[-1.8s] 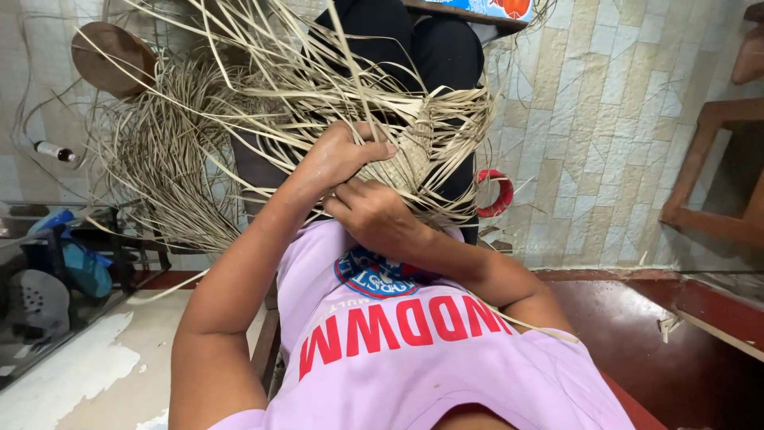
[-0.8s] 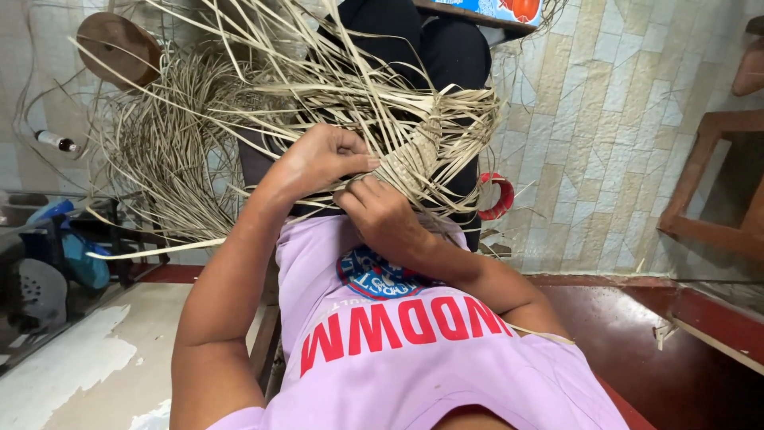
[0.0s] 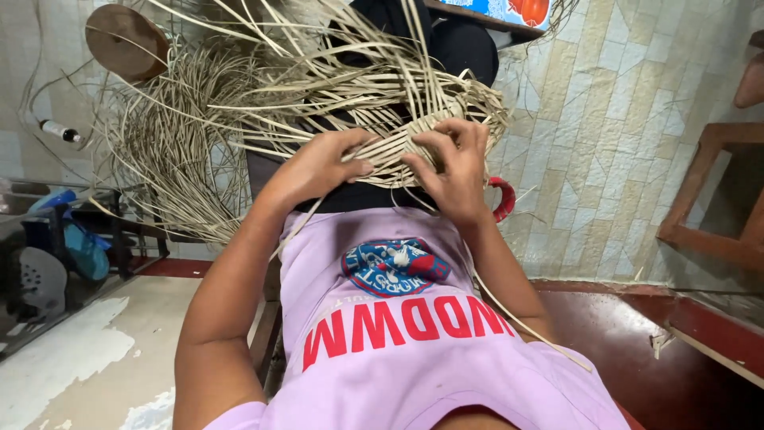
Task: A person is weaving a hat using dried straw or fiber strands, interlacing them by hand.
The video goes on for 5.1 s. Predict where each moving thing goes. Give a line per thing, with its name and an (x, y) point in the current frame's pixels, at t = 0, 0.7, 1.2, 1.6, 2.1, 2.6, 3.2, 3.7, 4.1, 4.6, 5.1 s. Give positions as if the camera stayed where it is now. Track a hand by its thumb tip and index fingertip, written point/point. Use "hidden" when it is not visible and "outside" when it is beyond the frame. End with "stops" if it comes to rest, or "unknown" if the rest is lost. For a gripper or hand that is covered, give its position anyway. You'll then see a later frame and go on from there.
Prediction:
partly woven straw hat with loose strands: (408, 139) (425, 133) (437, 137) (445, 142) (431, 139) (438, 140) (425, 139) stops
left hand: (372, 168)/(383, 142) (396, 171)/(404, 160) (413, 159)/(409, 144) (437, 140)/(429, 125) (434, 147)/(430, 138) (417, 135)/(414, 122) (414, 159)/(404, 149) (419, 147)/(412, 135) (418, 140)/(407, 130) (422, 158)/(412, 149) (423, 156)/(421, 143)
right hand: (403, 156)/(414, 139) (433, 141)/(443, 125) (432, 158)/(443, 140) (433, 172)/(436, 163) (410, 114)/(410, 108) (450, 156)/(456, 148) (389, 155)/(386, 133) (437, 132)/(439, 127) (444, 173)/(447, 176) (438, 130)/(427, 125) (425, 141)/(438, 142)

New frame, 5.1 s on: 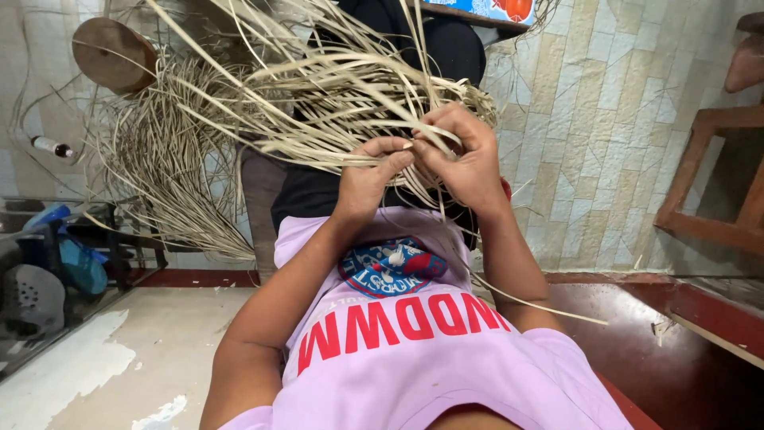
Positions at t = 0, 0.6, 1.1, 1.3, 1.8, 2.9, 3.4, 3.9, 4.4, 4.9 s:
left hand: (413, 156)/(410, 144) (411, 144)/(404, 132) (413, 161)/(405, 150) (420, 165)/(415, 152) (408, 150)/(402, 137) (423, 168)/(418, 151) (405, 154)/(391, 139) (408, 164)/(405, 157) (416, 174)/(413, 152) (404, 152)/(396, 136)
right hand: (413, 142)/(426, 142) (430, 169)/(435, 169) (405, 148)/(402, 142) (395, 168)/(399, 155) (422, 160)/(433, 158) (403, 141)/(412, 145) (413, 173)/(432, 170) (415, 143)/(412, 140) (384, 168)/(392, 156) (414, 158)/(426, 142)

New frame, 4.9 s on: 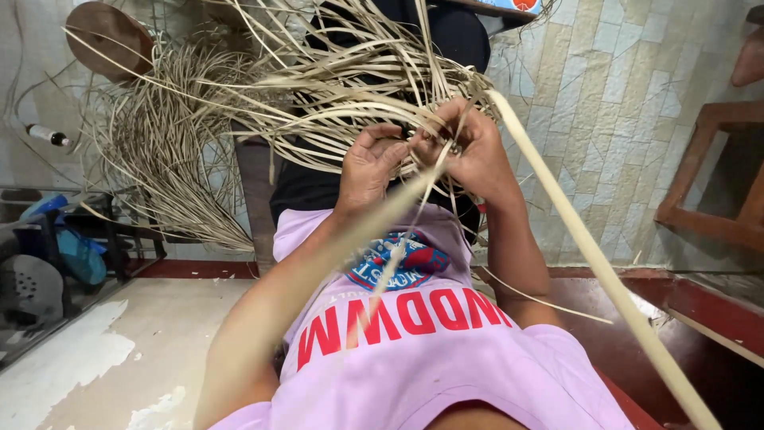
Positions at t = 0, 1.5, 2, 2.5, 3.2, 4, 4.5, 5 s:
partly woven straw hat with loose strands: (420, 131) (427, 124) (426, 112) (425, 110) (430, 126) (423, 115) (436, 116) (438, 128)
left hand: (405, 145)/(398, 128) (407, 94)/(407, 104) (413, 82)/(395, 106) (401, 132)/(398, 130) (355, 150)/(390, 175) (369, 126)/(353, 136) (438, 130)/(427, 121) (397, 146)/(394, 133)
right hand: (416, 151)/(428, 136) (519, 187)/(593, 156) (430, 152)/(424, 145) (447, 131)/(449, 133) (450, 150)/(466, 120) (417, 170)/(412, 156) (434, 203)/(427, 187) (424, 161)/(467, 82)

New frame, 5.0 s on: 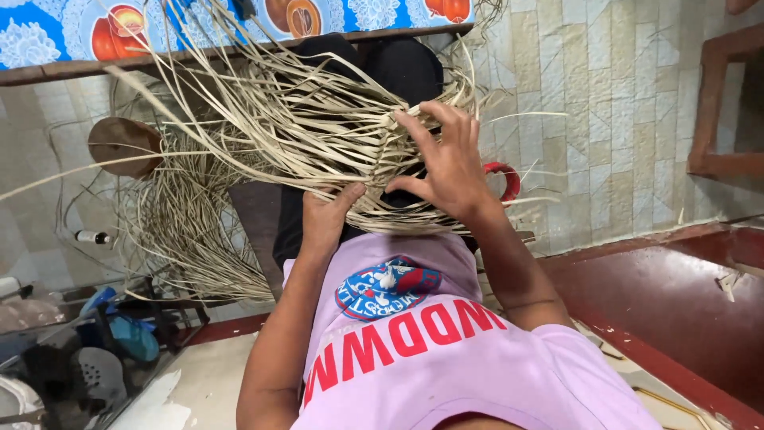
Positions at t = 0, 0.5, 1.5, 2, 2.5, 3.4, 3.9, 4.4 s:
partly woven straw hat with loose strands: (389, 158) (371, 169) (364, 175) (369, 170) stops
left hand: (360, 183)/(355, 171) (337, 166)/(344, 171) (335, 165)/(341, 173) (358, 154)/(356, 164) (371, 150)/(368, 157) (344, 160)/(345, 174) (356, 165)/(357, 166) (348, 158)/(350, 170)
right hand: (382, 192)/(396, 114) (368, 193)/(366, 171) (367, 216)/(374, 191) (363, 196)/(392, 157) (382, 182)/(391, 175) (563, 253)/(536, 220) (658, 333)/(628, 343) outside

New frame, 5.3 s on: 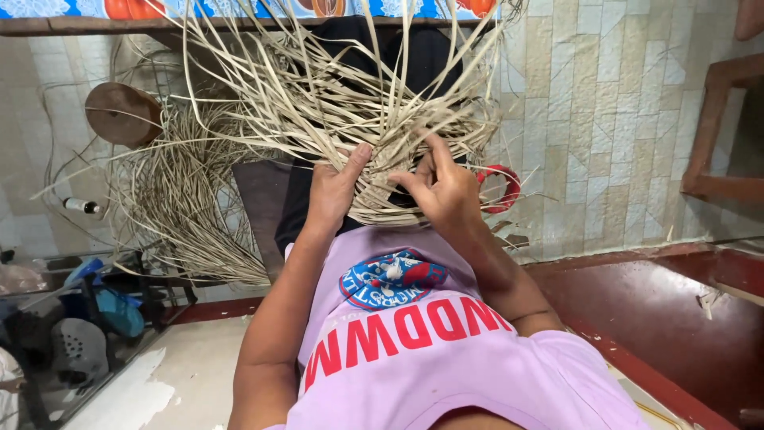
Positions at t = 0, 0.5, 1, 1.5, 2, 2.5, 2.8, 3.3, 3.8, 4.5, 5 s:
partly woven straw hat with loose strands: (384, 160) (389, 160) (389, 156) (385, 145) (393, 146) (391, 154) (390, 158) (386, 152) (383, 155) (390, 149) (382, 149)
left hand: (368, 142)/(366, 159) (378, 157)/(378, 150) (368, 146)/(370, 145) (363, 118)/(360, 147) (379, 132)/(379, 145) (382, 151)/(383, 145) (377, 151)/(378, 154) (368, 132)/(372, 138) (374, 134)/(375, 140) (383, 162)/(375, 150) (372, 155)/(368, 148)
right hand: (392, 174)/(421, 133) (345, 98)/(356, 100) outside/(394, 2) (450, 138)/(442, 124) (413, 170)/(422, 150) (355, 53)/(356, 67) (305, 59)/(306, 33) (402, 149)/(400, 141) (383, 156)/(381, 142) (421, 111)/(418, 105) (379, 161)/(370, 158)

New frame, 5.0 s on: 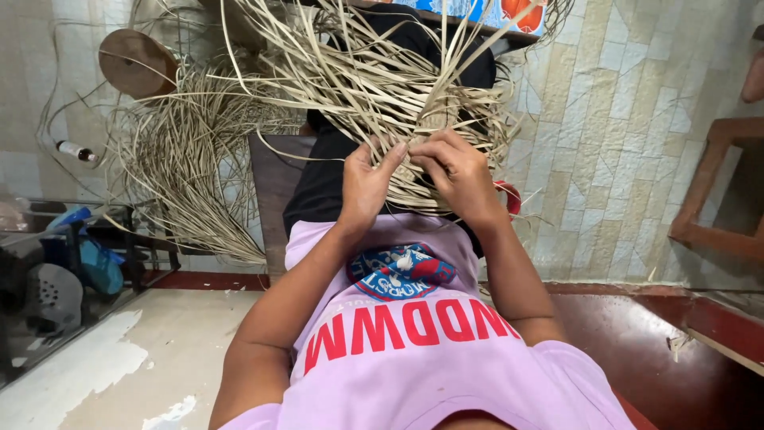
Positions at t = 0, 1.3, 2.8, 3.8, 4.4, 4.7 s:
partly woven straw hat with loose strands: (418, 141) (405, 148) (408, 156) (426, 146) (436, 136) (437, 131)
left hand: (404, 146)/(401, 138) (358, 129)/(381, 142) (375, 170)/(380, 170) (366, 167)/(371, 170) (378, 170)/(378, 172) (381, 173)/(391, 171)
right hand: (414, 152)/(407, 148) (382, 191)/(402, 134) (410, 176)/(400, 150) (633, 238)/(624, 247) (394, 171)/(396, 163) (374, 162)/(393, 155)

